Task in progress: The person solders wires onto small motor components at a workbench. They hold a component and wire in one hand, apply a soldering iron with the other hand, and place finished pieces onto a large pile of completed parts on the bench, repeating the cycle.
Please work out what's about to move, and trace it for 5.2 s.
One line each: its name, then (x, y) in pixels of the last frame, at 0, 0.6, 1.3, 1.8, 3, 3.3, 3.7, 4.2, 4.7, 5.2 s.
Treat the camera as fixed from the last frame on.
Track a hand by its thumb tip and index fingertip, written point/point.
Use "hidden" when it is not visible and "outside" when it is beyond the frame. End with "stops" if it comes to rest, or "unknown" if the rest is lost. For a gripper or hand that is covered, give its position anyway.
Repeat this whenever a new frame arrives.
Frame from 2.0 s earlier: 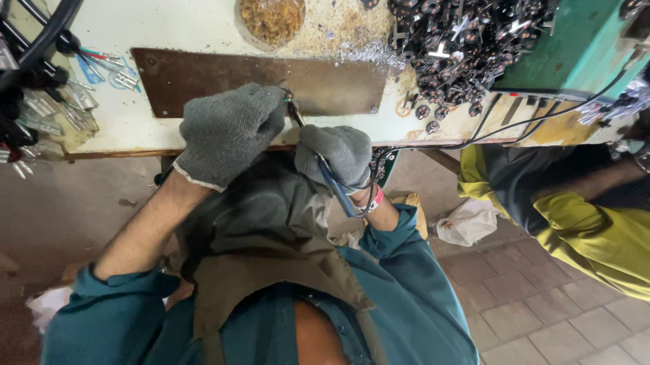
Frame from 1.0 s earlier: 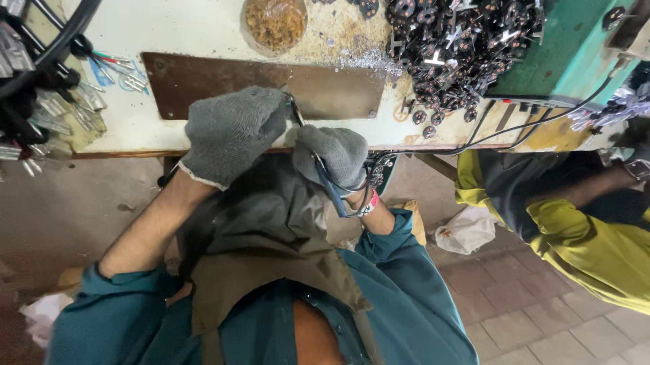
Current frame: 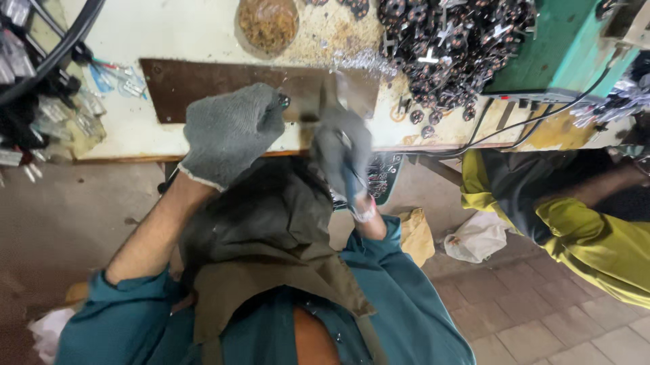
blue-handled soldering iron: (347, 167) (339, 161) (322, 166) (337, 156) (335, 153) (342, 164) (342, 162) (319, 154) stops
small round black component: (283, 101) (266, 99) (272, 100) (284, 108) (286, 106) (290, 114) (285, 114) stops
black cable with red and green wires: (166, 186) (261, 104) (266, 112) (278, 128) (281, 125) (285, 128) (239, 2) (273, 131) (279, 125) (296, 143)
left hand: (280, 114)/(276, 107) (260, 110)/(255, 109) (266, 141)/(266, 128) (272, 142)/(269, 132) (272, 137)/(269, 130) (277, 134)/(273, 131) (224, 6)/(223, 3) (265, 146)/(263, 133) (268, 129)/(265, 114) (285, 139)/(280, 128)
right hand: (329, 139)/(334, 126) (308, 125)/(322, 116) (281, 141)/(290, 133) (293, 141)/(331, 117) (293, 148)/(325, 112) (300, 144)/(331, 125) (308, 134)/(322, 129) (282, 134)/(295, 113) (284, 129)/(299, 111) (294, 127)/(298, 104)

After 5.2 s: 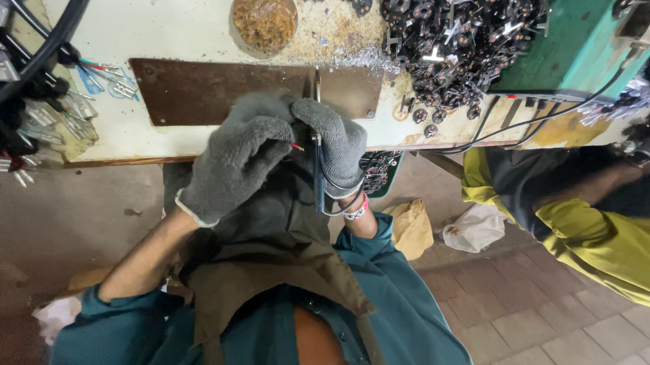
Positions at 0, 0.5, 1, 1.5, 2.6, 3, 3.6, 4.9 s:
blue-handled soldering iron: (318, 152) (320, 151) (342, 169) (321, 169) (324, 167) (318, 169) (362, 156) (356, 172)
black cable with red and green wires: (295, 146) (276, 114) (273, 111) (175, 179) (171, 173) (168, 176) stops
left hand: (283, 142)/(278, 132) (272, 118)/(268, 111) (274, 112)/(268, 107) (280, 123)/(272, 112) (281, 119)/(270, 108) (280, 112)/(271, 108) (277, 114)/(268, 120) (275, 111)/(268, 112)
right hand: (293, 126)/(297, 103) (281, 127)/(299, 104) (305, 144)/(311, 128) (303, 142)/(303, 137) (297, 149)/(302, 145) (293, 146)/(300, 137) (334, 130)/(347, 115) (314, 138)/(345, 119)

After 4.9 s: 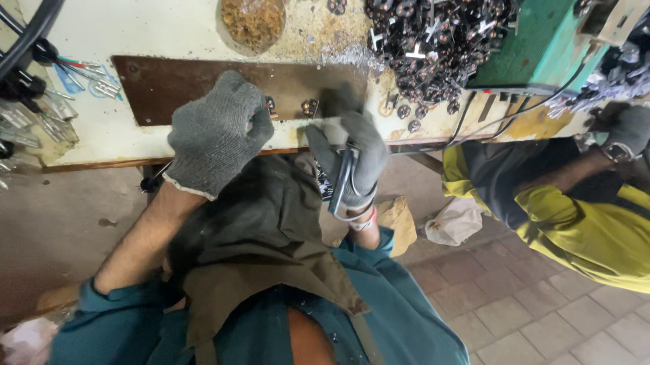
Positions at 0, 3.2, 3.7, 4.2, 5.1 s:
blue-handled soldering iron: (346, 165) (384, 160) (379, 167) (359, 165) (330, 153)
right hand: (303, 133)/(335, 114) (389, 127)/(376, 122) (393, 125)/(378, 120) (355, 126)/(356, 111) (314, 117)/(322, 102)

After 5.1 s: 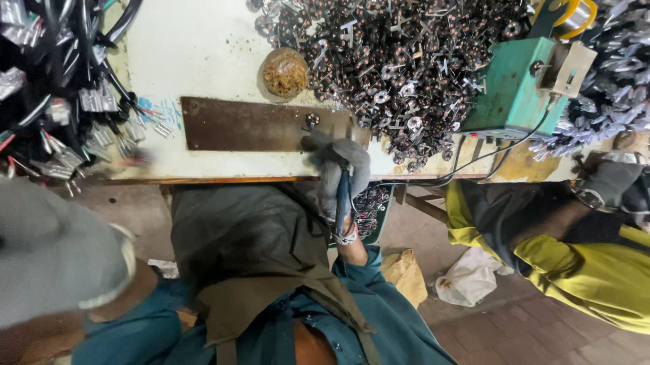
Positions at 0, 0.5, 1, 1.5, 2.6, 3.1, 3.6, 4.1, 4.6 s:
blue-handled soldering iron: (344, 182) (334, 189) (338, 185) (333, 204) (337, 197) (335, 195) (328, 170) (317, 170) (332, 192)
round black component with metal T-pin: (312, 121) (312, 121) (312, 121) (312, 121) (312, 121) (312, 121) (302, 129) (290, 137) (291, 135)
black cable with red and green wires: hidden (303, 167) (274, 167) (285, 178) (290, 183) (291, 185) (257, 87) (264, 149) (272, 145)
left hand: (207, 168)/(204, 160) (268, 205)/(273, 190) (264, 182)/(263, 171) (268, 179)/(267, 172) (282, 188)/(279, 193) (288, 186)/(286, 184) (272, 77)/(264, 76) (272, 149)/(266, 140) (282, 148)/(279, 139)
right hand: (332, 153)/(338, 142) (317, 162)/(316, 159) (297, 169)/(319, 151) (293, 178)/(325, 166) (298, 184)/(316, 176) (301, 179)/(328, 170) (305, 144)/(325, 131) (286, 153)/(312, 138) (312, 176)/(316, 166)

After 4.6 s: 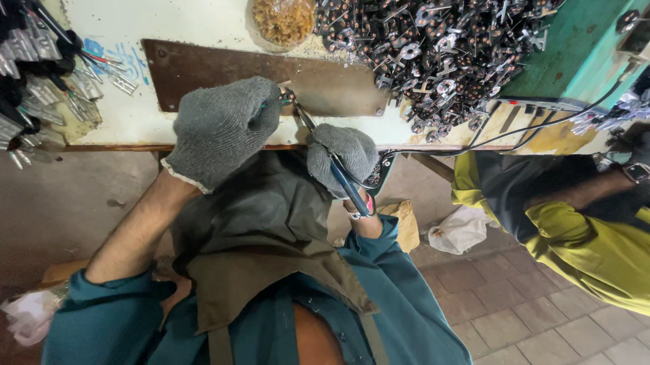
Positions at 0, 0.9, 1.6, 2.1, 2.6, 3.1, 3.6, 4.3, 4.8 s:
blue-handled soldering iron: (335, 162) (324, 163) (313, 169) (319, 159) (366, 167) (350, 180) (350, 152) (332, 156) (346, 148)
round black component with metal T-pin: (287, 95) (287, 95) (287, 95) (287, 95) (289, 94) (288, 93) (275, 90) (262, 92) (265, 95)
black cable with red and green wires: (264, 104) hidden hidden hidden (267, 105) (266, 113) (251, 113) (261, 127) (259, 130)
left hand: (276, 109)/(272, 97) (284, 112)/(280, 96) (282, 114)/(279, 101) (283, 109)/(277, 102) (282, 109)/(278, 102) (282, 108)/(277, 104) (275, 97)/(265, 99) (265, 137)/(261, 128) (274, 136)/(269, 128)
right hand: (313, 141)/(318, 130) (309, 136)/(309, 134) (302, 154)/(302, 140) (303, 133)/(311, 123) (347, 143)/(344, 123) (337, 143)/(336, 133) (305, 119)/(321, 108) (289, 142)/(312, 125) (294, 138)/(338, 101)

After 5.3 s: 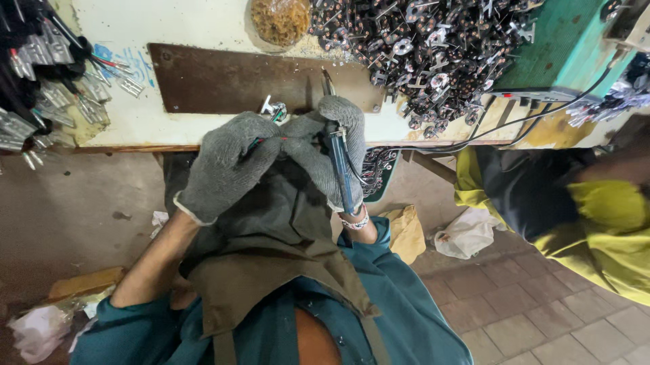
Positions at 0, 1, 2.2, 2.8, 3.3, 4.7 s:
blue-handled soldering iron: (338, 147) (333, 136) (321, 148) (326, 146) (323, 146) (336, 139)
round black component with metal T-pin: (275, 109) (267, 92) (283, 108) (287, 104) (291, 101) (292, 99)
black cable with red and green wires: (264, 140) (259, 121) (289, 134) (292, 120) (289, 100) (287, 100)
left hand: (273, 145)/(268, 136) (271, 121)/(267, 117) (279, 140)/(276, 127) (282, 122)/(285, 103) (284, 112)/(279, 101) (281, 109)/(279, 98)
right hand: (288, 147)/(326, 106) (295, 126)/(325, 95) (293, 130)/(297, 107) (296, 122)/(308, 105) (293, 123)/(311, 105) (302, 129)/(317, 100)

